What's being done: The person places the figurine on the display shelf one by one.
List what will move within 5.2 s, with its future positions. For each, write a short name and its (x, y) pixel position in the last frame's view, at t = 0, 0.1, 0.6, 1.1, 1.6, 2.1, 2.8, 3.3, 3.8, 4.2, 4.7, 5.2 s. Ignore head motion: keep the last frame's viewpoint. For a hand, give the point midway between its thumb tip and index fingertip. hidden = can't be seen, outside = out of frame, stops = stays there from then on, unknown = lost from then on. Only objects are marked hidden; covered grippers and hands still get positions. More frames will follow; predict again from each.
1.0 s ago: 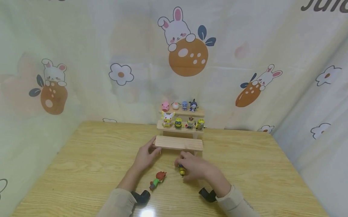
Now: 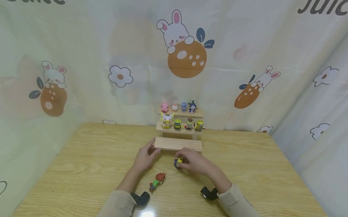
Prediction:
yellow and blue minion figurine: (178, 163) (178, 163) (178, 162) (178, 160) (176, 149) (167, 141) (165, 139) stops
right hand: (182, 160) (182, 160) (182, 160) (183, 156) (182, 147) (173, 137) (171, 136) (169, 137) (169, 137) (167, 147) (166, 177) (166, 175)

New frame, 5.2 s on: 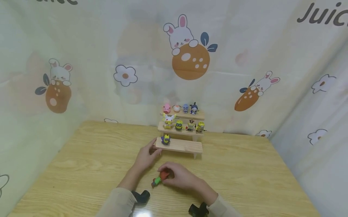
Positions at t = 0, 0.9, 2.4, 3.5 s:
red-haired figurine in green shirt: (160, 178) (169, 170) (178, 138) (176, 138)
right hand: (166, 174) (172, 167) (182, 134) (180, 135)

